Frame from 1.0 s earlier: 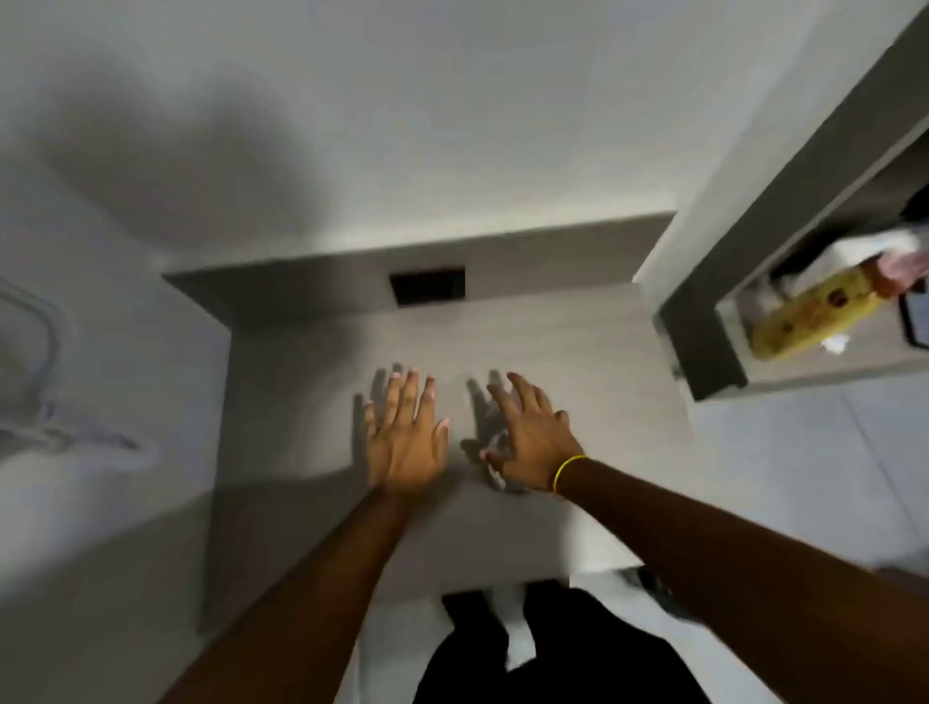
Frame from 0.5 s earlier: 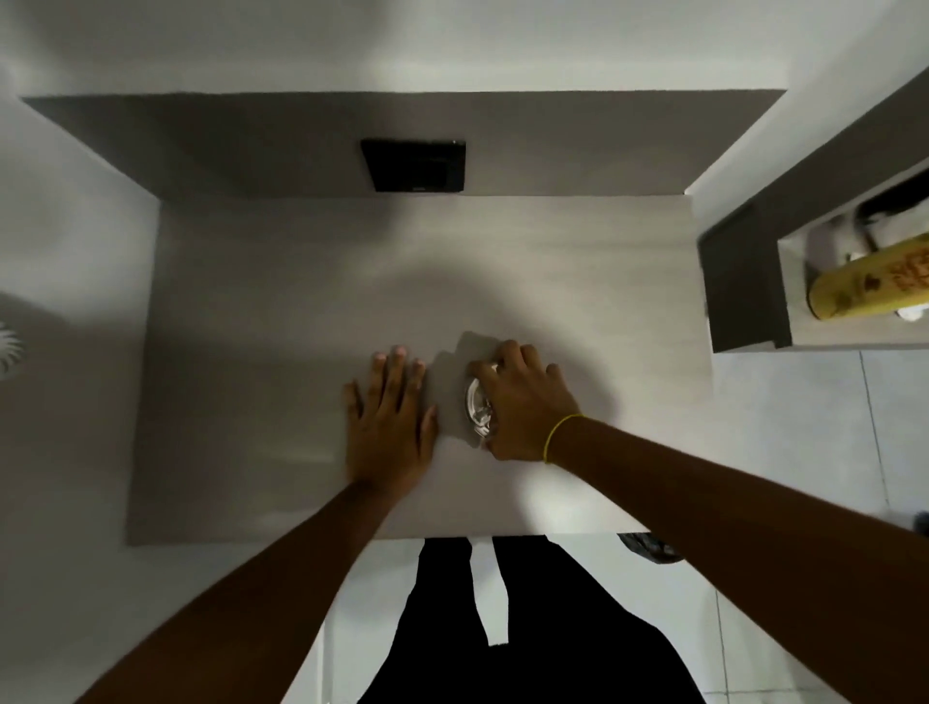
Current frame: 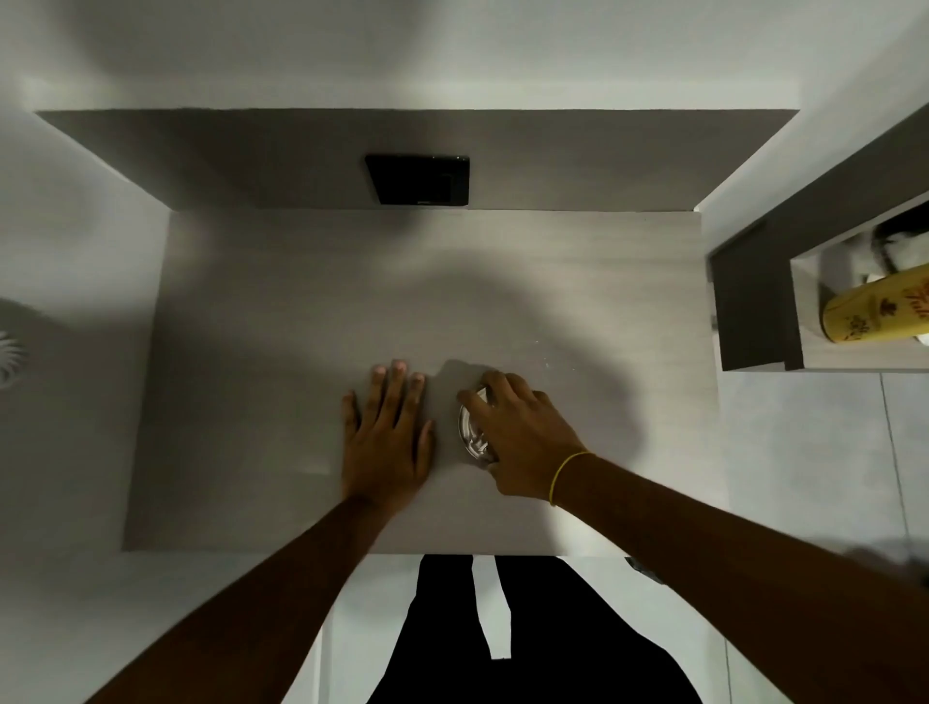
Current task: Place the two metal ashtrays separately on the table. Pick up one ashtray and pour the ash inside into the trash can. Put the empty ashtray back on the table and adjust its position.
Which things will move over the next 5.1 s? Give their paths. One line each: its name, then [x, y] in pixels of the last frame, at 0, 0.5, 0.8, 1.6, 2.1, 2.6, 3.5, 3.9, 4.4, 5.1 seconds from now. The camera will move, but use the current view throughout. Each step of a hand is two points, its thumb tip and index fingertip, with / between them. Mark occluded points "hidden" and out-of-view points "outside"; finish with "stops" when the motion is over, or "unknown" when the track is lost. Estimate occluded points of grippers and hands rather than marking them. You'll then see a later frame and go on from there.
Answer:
metal ashtray top with center hole: [486, 427] [590, 396] [583, 392] [593, 391] stops
round metal ashtray bowl: hidden [499, 423] [499, 423] [654, 487] [810, 590] hidden hidden [697, 542] [782, 536] [489, 404]
left hand: [425, 420]/[411, 372] [424, 421]/[411, 376] [422, 421]/[411, 377] [561, 561]/[588, 509] [667, 552]/[710, 525] [648, 557]/[708, 527] [644, 550]/[706, 530] [648, 553]/[725, 532] [675, 546]/[703, 504] [398, 443]/[386, 399]
right hand: [488, 473]/[462, 391] [570, 435]/[586, 353] [565, 421]/[588, 352] [690, 504]/[711, 483] [823, 610]/[855, 608] [699, 549]/[716, 506] [690, 540]/[691, 517] [707, 562]/[725, 567] [790, 560]/[815, 585] [522, 413]/[531, 414]

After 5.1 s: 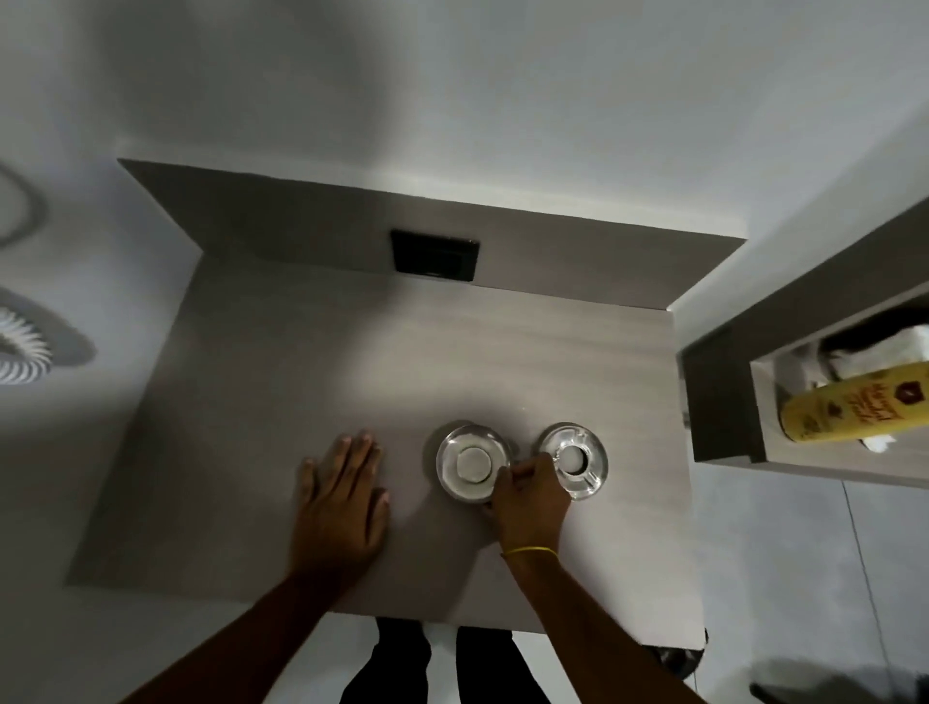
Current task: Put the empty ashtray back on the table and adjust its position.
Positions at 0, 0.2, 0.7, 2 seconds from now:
metal ashtray top with center hole: [572, 460] [572, 460] [558, 455] [460, 457]
right hand: [505, 476]/[514, 477] [514, 467]/[526, 473] [528, 480]/[548, 431] [433, 492]/[442, 409]

